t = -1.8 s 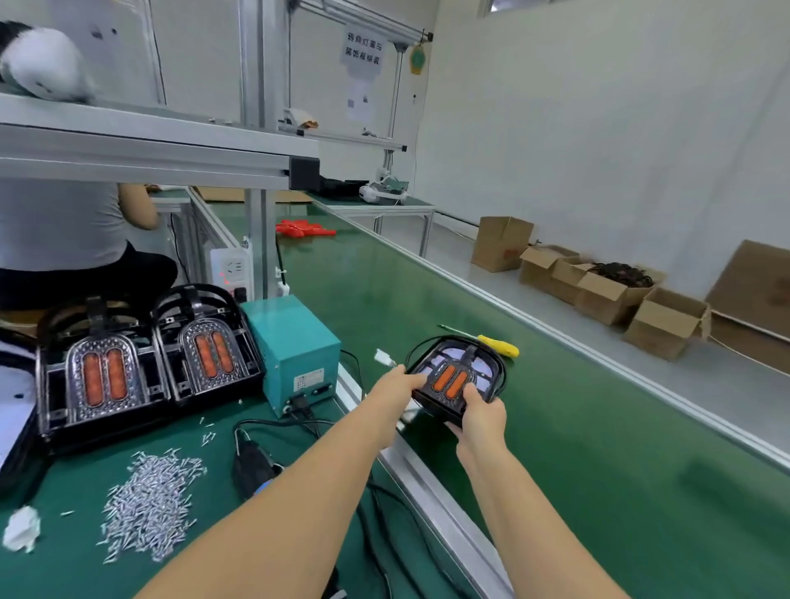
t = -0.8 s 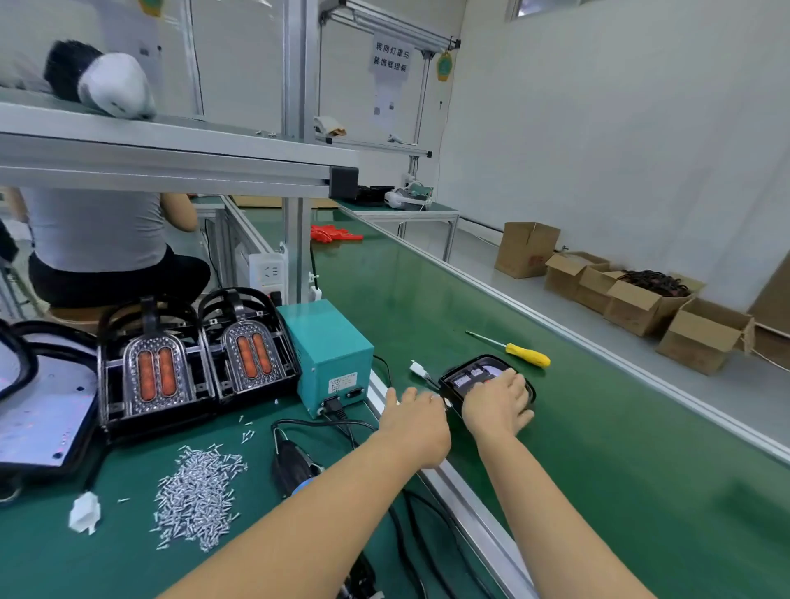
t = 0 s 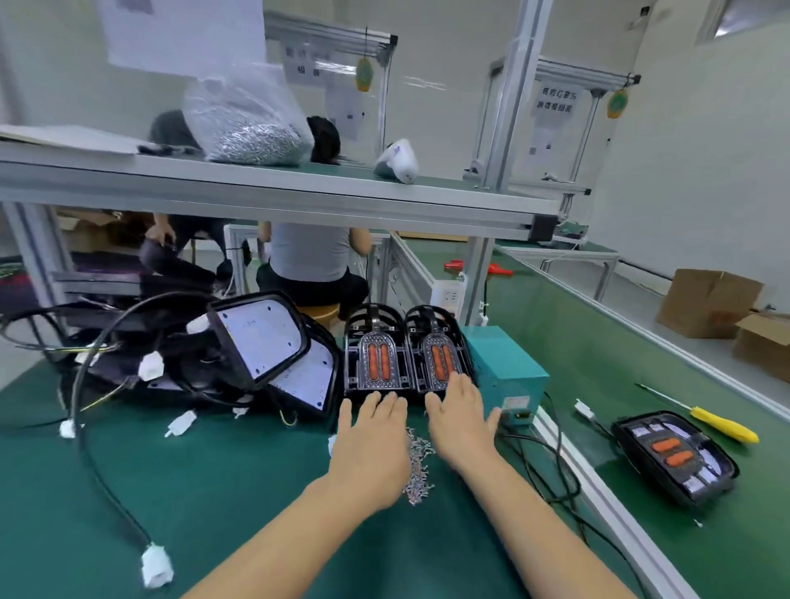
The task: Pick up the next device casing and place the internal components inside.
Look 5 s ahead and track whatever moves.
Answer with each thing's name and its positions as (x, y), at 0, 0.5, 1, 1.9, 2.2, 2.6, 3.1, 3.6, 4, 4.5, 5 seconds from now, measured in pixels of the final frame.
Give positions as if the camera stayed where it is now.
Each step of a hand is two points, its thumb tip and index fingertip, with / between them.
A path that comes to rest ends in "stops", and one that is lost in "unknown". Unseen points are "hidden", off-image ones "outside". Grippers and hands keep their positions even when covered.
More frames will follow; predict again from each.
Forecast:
black casing with white LED board and cable: (259, 337) (259, 337) (259, 337) (236, 346) (231, 347) (282, 320) (310, 414) (257, 530) (242, 551) (244, 556) (228, 513)
left hand: (400, 424)/(400, 380) (234, 392)/(258, 333) (95, 454)/(123, 445) (89, 521)/(108, 540) (68, 504)/(102, 507) (56, 472)/(93, 456) (121, 444)/(141, 420) (151, 470)/(168, 441) (177, 506)/(194, 485) (167, 498)/(163, 492) (141, 480)/(128, 506)
right hand: (434, 391)/(456, 366) (334, 408)/(355, 382) (264, 388)/(273, 396) (224, 372)/(219, 382) (220, 373)/(210, 381) (269, 375)/(258, 378) (316, 475)/(299, 472) (307, 527)/(315, 544) (282, 541)/(297, 565) (316, 499)/(289, 513) outside

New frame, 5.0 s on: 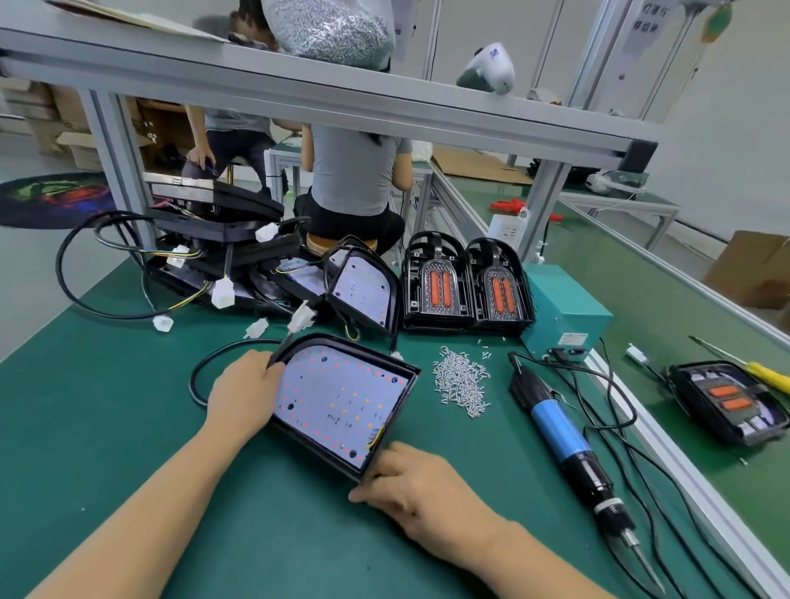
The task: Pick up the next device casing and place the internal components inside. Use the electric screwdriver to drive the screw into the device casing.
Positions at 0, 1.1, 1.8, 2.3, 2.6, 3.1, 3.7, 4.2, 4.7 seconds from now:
black casing with white LED board and cable: (341, 403) (371, 440) (349, 439) (353, 446) (365, 435) (361, 432) (383, 438) stops
black reflector insert with orange strips: (441, 287) (439, 275) (371, 436) (371, 444) (375, 439) (373, 437) (393, 439) stops
left hand: (272, 365)/(265, 383) (290, 416)/(305, 391) (256, 427)/(296, 371) (317, 399)/(305, 418) (317, 389)/(325, 385) (299, 397)/(318, 387) (398, 346)/(413, 349) (400, 346)/(413, 352) (425, 352)/(425, 359)
right hand: (369, 490)/(352, 492) (423, 289)/(461, 267) (362, 468)/(369, 397) (360, 477)/(368, 408) (352, 468)/(372, 402) (353, 459)/(375, 409) (536, 419)/(555, 423) (532, 432)/(569, 420) (538, 424)/(559, 416)

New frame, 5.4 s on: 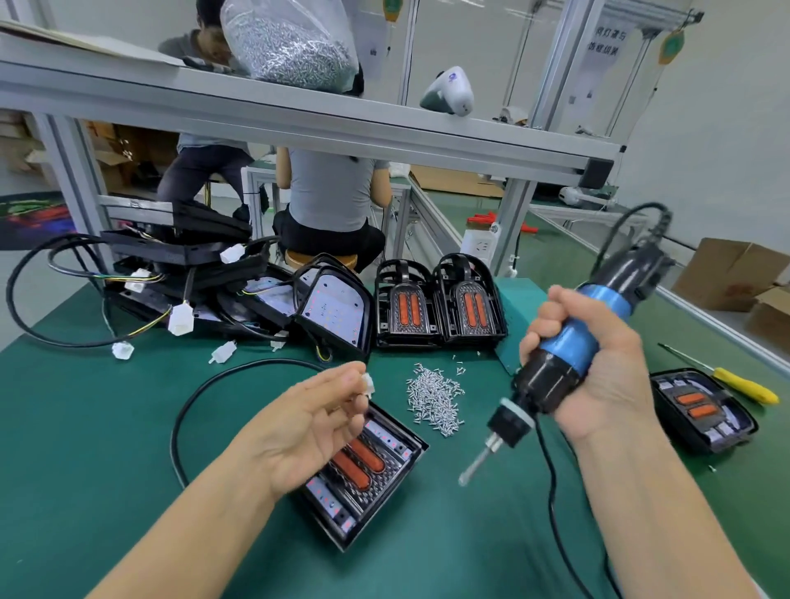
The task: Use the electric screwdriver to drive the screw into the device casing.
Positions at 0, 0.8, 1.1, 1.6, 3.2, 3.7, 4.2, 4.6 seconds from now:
blue and black electric screwdriver: (580, 336) (546, 319) (543, 317) (536, 326) (477, 331) (439, 327) (404, 323) (391, 325)
small silver screw: hidden (361, 406) (358, 409) (355, 406) (349, 408) (335, 409) (321, 411) (324, 409)
left hand: (362, 380)/(372, 371) (361, 418)/(373, 412) (356, 418)/(368, 413) (352, 417)/(362, 407) (337, 428)/(289, 418) (343, 423)/(314, 412) stops
right hand: (550, 295)/(558, 296) (519, 273)/(538, 269) (513, 273)/(534, 267) (500, 283)/(525, 269) (445, 301)/(473, 286) unknown

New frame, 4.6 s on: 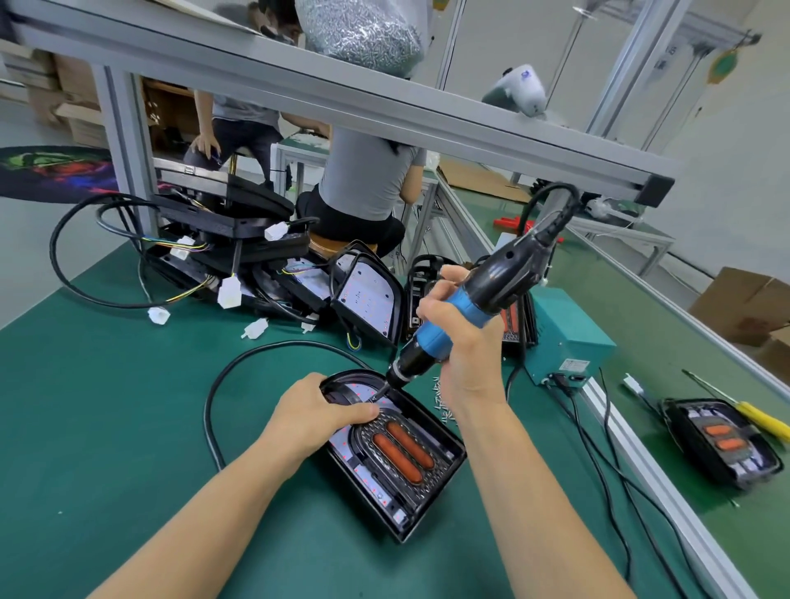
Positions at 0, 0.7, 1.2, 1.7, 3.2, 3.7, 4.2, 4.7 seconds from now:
black casing with white LED board and cable: (393, 451) (392, 454) (390, 454) (381, 442) stops
blue and black electric screwdriver: (452, 324) (449, 331) (457, 340) (517, 338) (614, 381) (630, 385) (688, 370) (645, 370)
small silver screw: hidden hidden hidden hidden hidden hidden (433, 380) (416, 396)
left hand: (379, 410)/(347, 398) (378, 413)/(352, 406) (377, 413)/(348, 404) (360, 401)/(335, 401) (421, 379)/(430, 382) (432, 382)/(440, 389) (431, 385)/(436, 377) (417, 396)/(423, 397)
right hand: (420, 306)/(437, 274) (409, 320)/(435, 312) (428, 313)/(452, 289) (494, 307)/(527, 285) (592, 347)/(617, 337) (610, 349)/(638, 341) (665, 325)/(703, 310) (618, 324)/(650, 304)

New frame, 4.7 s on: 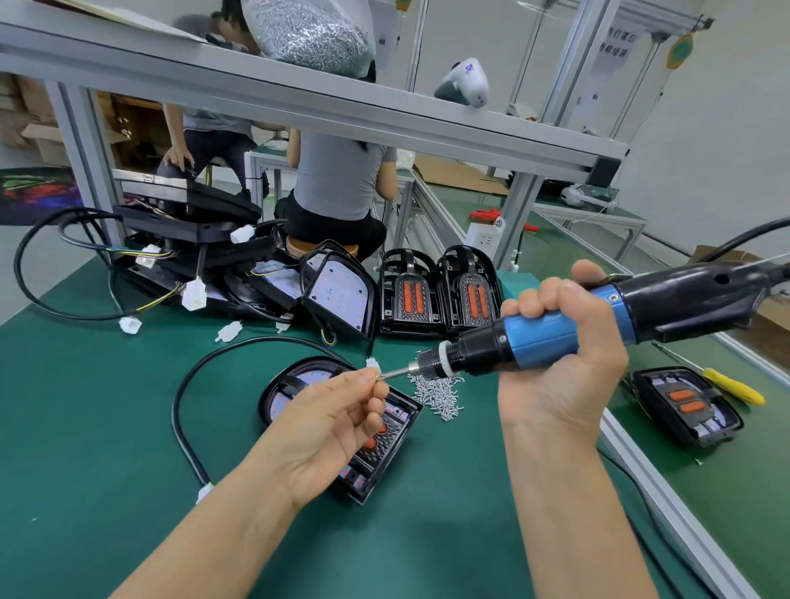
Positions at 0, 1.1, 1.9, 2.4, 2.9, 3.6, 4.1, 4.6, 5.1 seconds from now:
blue and black electric screwdriver: (568, 330) (499, 352) (552, 358) (599, 377) (583, 374) (643, 356) (605, 345) (531, 337) (372, 345)
small silver screw: (378, 378) (398, 412) hidden hidden hidden hidden hidden hidden hidden
small silver screw: hidden hidden hidden hidden hidden (433, 390) (398, 397) (364, 405) (279, 425)
left hand: (378, 377)/(385, 379) (377, 389)/(381, 403) (384, 374)/(389, 385) (414, 381)/(422, 385) (397, 364)/(408, 367) (435, 398)/(433, 400) (397, 403)/(404, 408) (298, 374)/(305, 376) (279, 416)/(284, 421)
right hand: (542, 290)/(569, 270) (473, 323)/(495, 309) (530, 324)/(560, 305) (578, 344)/(606, 327) (562, 342)/(590, 326) (620, 317)/(649, 299) (586, 307)/(605, 281) (503, 306)/(524, 281) (344, 320)/(361, 298)

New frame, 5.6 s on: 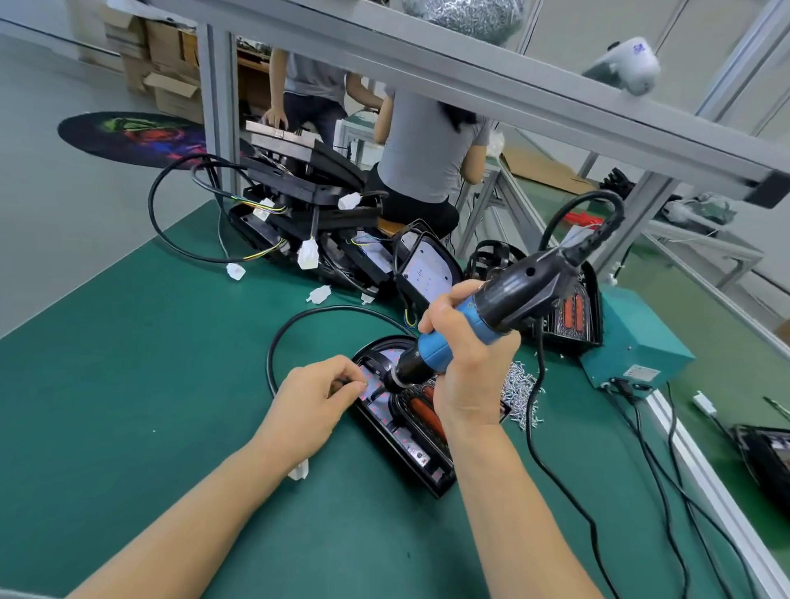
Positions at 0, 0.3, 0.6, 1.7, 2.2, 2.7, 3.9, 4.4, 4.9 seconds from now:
blue and black electric screwdriver: (457, 336) (454, 337) (484, 343) (743, 442) (740, 438) (745, 437) (732, 403) (706, 397) (581, 420)
small silver screw: hidden hidden hidden hidden hidden hidden (468, 405) (447, 413) (453, 475)
left hand: (359, 386)/(364, 392) (357, 386)/(364, 393) (349, 384)/(357, 392) (482, 390)/(490, 392) (489, 385)/(495, 389) (479, 378)/(489, 388) (464, 422)/(471, 408) (442, 414)/(452, 414) (426, 434)/(421, 446)
right hand: (429, 306)/(446, 303) (424, 306)/(439, 306) (462, 309)/(490, 290) (716, 395)/(767, 387) (705, 399)/(727, 389) (721, 396)/(761, 386) (719, 357)/(750, 335) (676, 350)/(711, 329) (541, 382)/(579, 357)

